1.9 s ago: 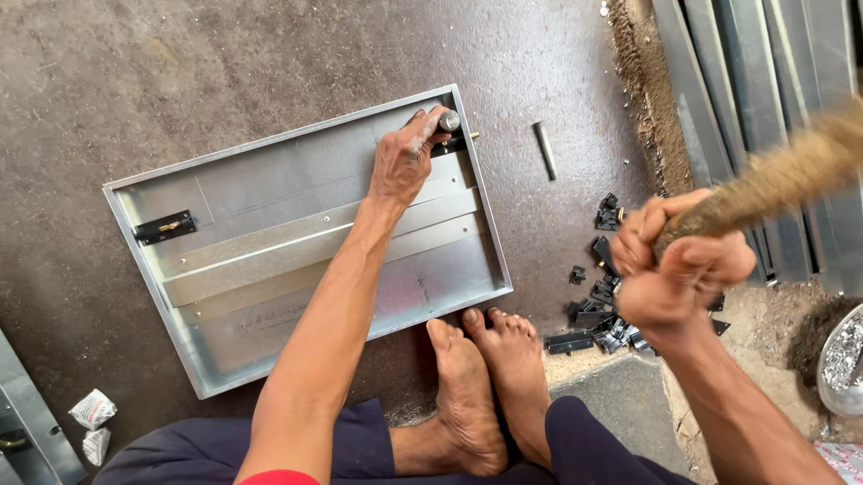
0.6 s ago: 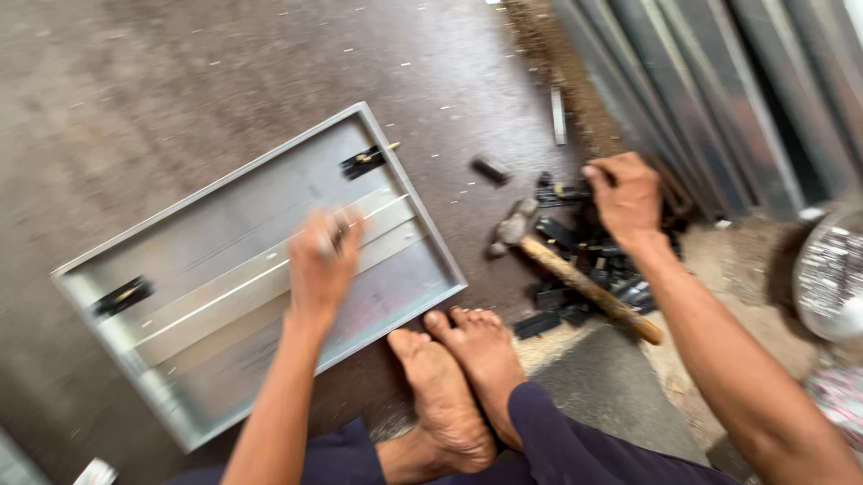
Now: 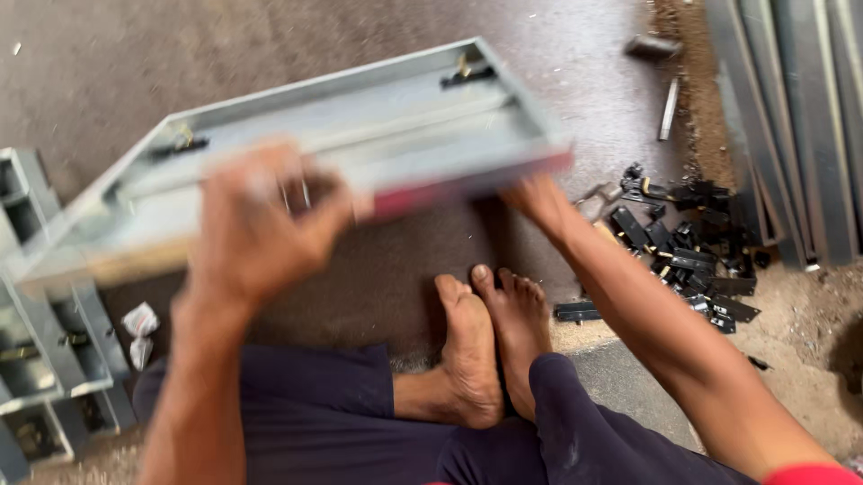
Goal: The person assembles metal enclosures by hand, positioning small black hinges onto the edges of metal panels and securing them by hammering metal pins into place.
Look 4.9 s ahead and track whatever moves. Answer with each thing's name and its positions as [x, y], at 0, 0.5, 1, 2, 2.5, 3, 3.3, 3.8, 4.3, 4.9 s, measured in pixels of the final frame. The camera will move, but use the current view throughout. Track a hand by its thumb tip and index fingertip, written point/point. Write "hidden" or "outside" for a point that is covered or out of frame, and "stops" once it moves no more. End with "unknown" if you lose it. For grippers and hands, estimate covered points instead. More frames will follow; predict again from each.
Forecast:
shallow galvanized metal panel: [303, 159] [346, 192] [346, 192] [362, 191] stops
wooden-handled ball-peen hammer: [603, 222] [571, 230] [596, 281] [509, 167] [530, 151] [536, 148] [540, 151] [521, 167] [525, 177] [719, 90]
left hand: [352, 195]/[336, 188] [418, 271]/[404, 270] [392, 137]/[387, 141] [450, 97]/[417, 58] [448, 95]/[414, 59] [452, 95]/[417, 61] [451, 98]/[417, 61] [450, 101]/[413, 28] stops
right hand: [480, 162]/[478, 131] [579, 251]/[592, 231] [637, 286]/[655, 288] [525, 206]/[537, 230] [530, 198]/[539, 225] [531, 196]/[536, 227] [528, 193]/[533, 219] [523, 197]/[537, 230] [536, 210]/[547, 241] [587, 161]/[566, 187]

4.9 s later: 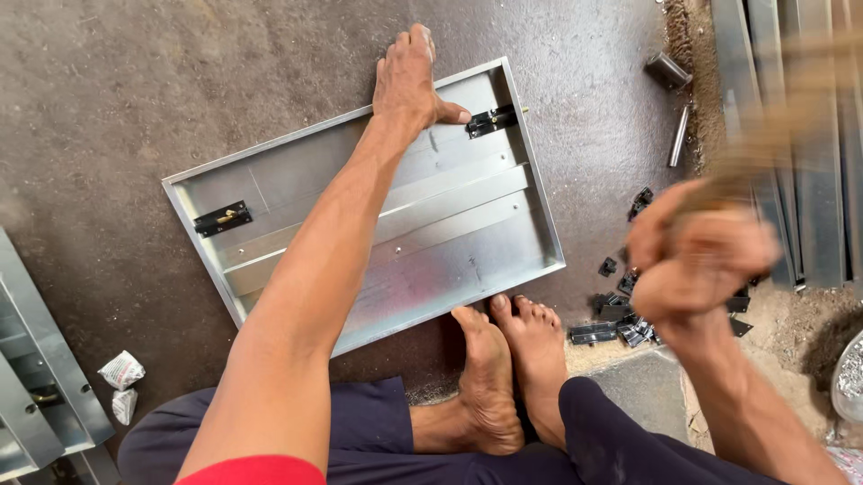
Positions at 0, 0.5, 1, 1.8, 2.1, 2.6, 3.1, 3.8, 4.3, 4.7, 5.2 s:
shallow galvanized metal panel: [367, 216] [358, 215] [360, 246] hidden hidden hidden hidden hidden hidden hidden hidden
wooden-handled ball-peen hammer: [755, 148] [605, 205] [554, 211] stops
left hand: [468, 122]/[429, 46] [490, 120]/[450, 69] [473, 326]/[472, 328] unknown
right hand: [644, 233]/[609, 248] [629, 269]/[634, 284] [488, 315]/[489, 288] unknown

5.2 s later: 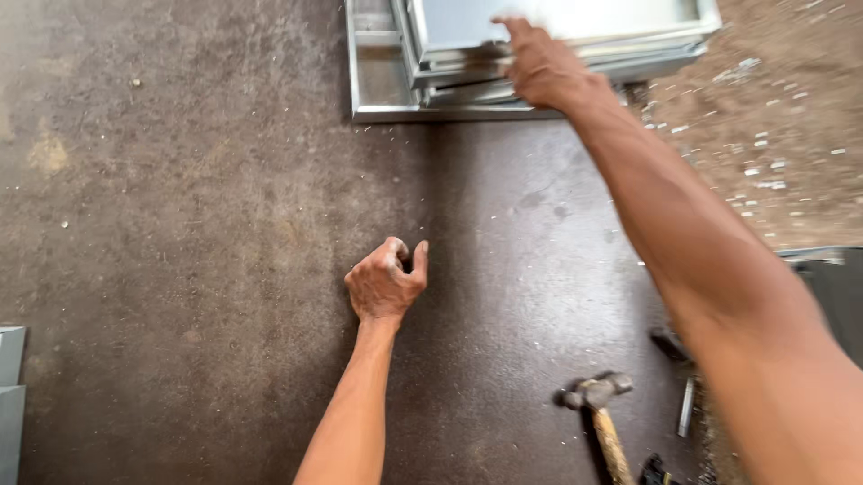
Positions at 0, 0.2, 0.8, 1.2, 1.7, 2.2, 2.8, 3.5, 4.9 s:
shallow galvanized metal panel: [566, 19] [574, 34] [371, 341] [367, 379] [367, 379] [367, 379] [367, 379] [367, 379] [376, 379]
small black hinge with brass pin: hidden hidden hidden hidden hidden [549, 444] [408, 435] [454, 417] [517, 407]
left hand: [425, 246]/[408, 262] [427, 252]/[416, 258] [462, 441]/[438, 418] [472, 461]/[453, 463] outside [546, 450]/[541, 414] [395, 429]/[406, 414] [437, 432]/[446, 401] [502, 417]/[499, 403]
right hand: [507, 72]/[501, 36] [533, 71]/[520, 69] [497, 440]/[487, 420] outside outside [761, 463]/[761, 451] [724, 441]/[736, 449] [541, 460]/[539, 447] [530, 428]/[541, 422]

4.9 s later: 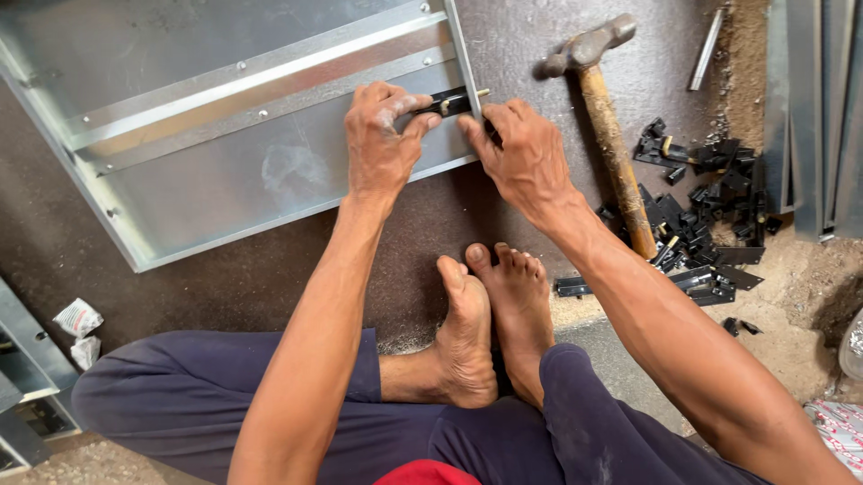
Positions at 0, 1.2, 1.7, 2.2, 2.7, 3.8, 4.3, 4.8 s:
wooden-handled ball-peen hammer: [612, 141] [517, 150] [613, 231] [618, 233] [626, 182] [632, 213] [652, 223] [584, 206]
thick dark steel cylinder punch: outside outside outside outside outside outside outside [455, 89]
thin shiny steel rod punch: [705, 50] [705, 50] [705, 50] [566, 14] [444, 96] [597, 266] stops
small black hinge with brass pin: [452, 102] [449, 105] [463, 117] stops
left hand: [436, 122]/[429, 103] [442, 115]/[430, 116] [647, 58]/[622, 62] [596, 27]/[595, 0] [452, 96]/[459, 76] [633, 15]/outside [537, 11]/outside [448, 94]/[460, 68]
right hand: [469, 127]/[485, 118] [534, 208]/[544, 224] [619, 293]/[614, 315] [633, 294]/[626, 321] [643, 260]/[625, 287] [633, 266]/[624, 284] [646, 281]/[632, 307] [602, 268]/[597, 295]

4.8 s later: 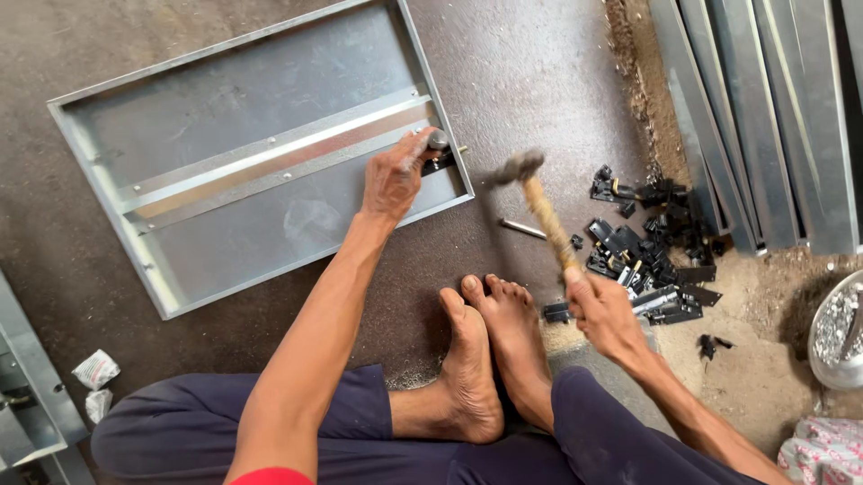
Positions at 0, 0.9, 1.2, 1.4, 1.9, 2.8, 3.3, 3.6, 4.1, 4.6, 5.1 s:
shallow galvanized metal panel: [267, 159] [267, 159] [267, 159] [267, 159] [267, 159] [280, 177] [274, 145] [293, 150] [285, 151] [280, 155] [277, 155]
wooden-handled ball-peen hammer: [546, 218] [512, 212] [606, 234] [611, 251] [611, 251] [611, 251] [611, 251] [611, 251] [583, 206] [478, 189] [486, 183]
thick dark steel cylinder punch: [437, 143] [443, 151] [566, 242] stops
small black hinge with brass pin: [440, 160] [440, 160] [440, 160] [440, 160] [440, 160] [441, 164] [448, 70] [443, 122] [425, 132] stops
left hand: [432, 151]/[440, 130] [441, 148]/[441, 136] [449, 170]/[444, 156] [437, 175]/[420, 156] [404, 226]/[389, 205] [430, 175]/[423, 160] [418, 141]/[392, 143] [429, 191]/[414, 180] [423, 199]/[413, 189] stops
right hand: [576, 275]/[577, 302] [553, 264]/[550, 277] [617, 276]/[635, 288] [640, 196]/[643, 195] [631, 139]/[632, 142] [506, 248]/[508, 233] [459, 178]/[462, 150] [507, 204]/[521, 178] [612, 249]/[625, 250] [513, 238]/[522, 256] [521, 241]/[530, 267]

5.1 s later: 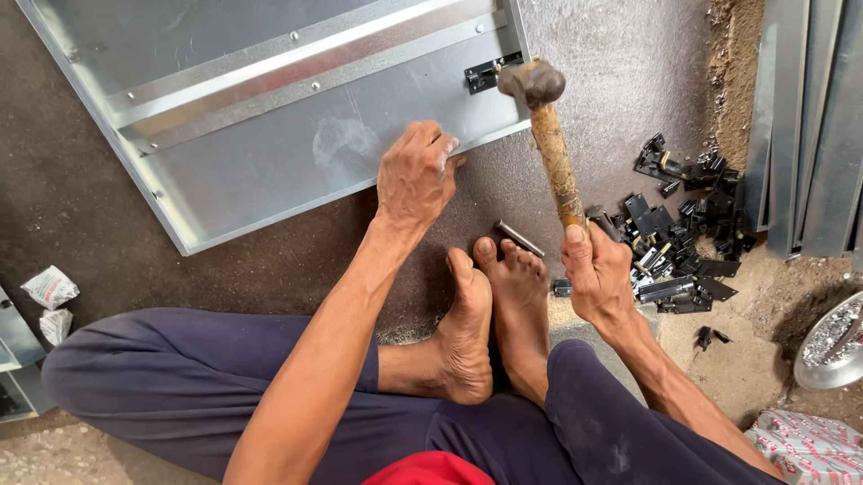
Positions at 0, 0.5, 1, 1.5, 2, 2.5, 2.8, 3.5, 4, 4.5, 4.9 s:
shallow galvanized metal panel: [290, 65] [296, 63] [290, 61] [272, 62] [290, 67] [290, 67] [299, 75] [303, 90] [96, 144] [319, 155] [319, 155]
wooden-handled ball-peen hammer: [554, 159] [567, 152] [541, 156] [546, 154] [571, 138] [793, 98] [536, 206] [647, 218] stops
small black hinge with brass pin: [488, 74] [488, 74] [488, 74] [488, 74] [488, 74] [488, 74] [488, 74] [520, 91] hidden [42, 96] [42, 96]
left hand: [458, 159]/[453, 145] [461, 161]/[456, 144] [474, 163]/[458, 142] [463, 50]/[447, 41] [463, 50]/[439, 37] [453, 57]/[444, 38] [456, 57]/[446, 30] [449, 175]/[426, 163] [263, 430]/[209, 260] [398, 218]/[366, 190] [407, 249]/[385, 225]
right hand: [572, 231]/[569, 258] [581, 222]/[578, 253] [570, 221]/[571, 245] [574, 223]/[567, 253] [591, 224]/[578, 246] [658, 221]/[623, 237] [561, 247]/[554, 263] [547, 244]/[558, 210] [517, 213]/[530, 191] [582, 235]/[584, 222] [669, 175]/[675, 165]

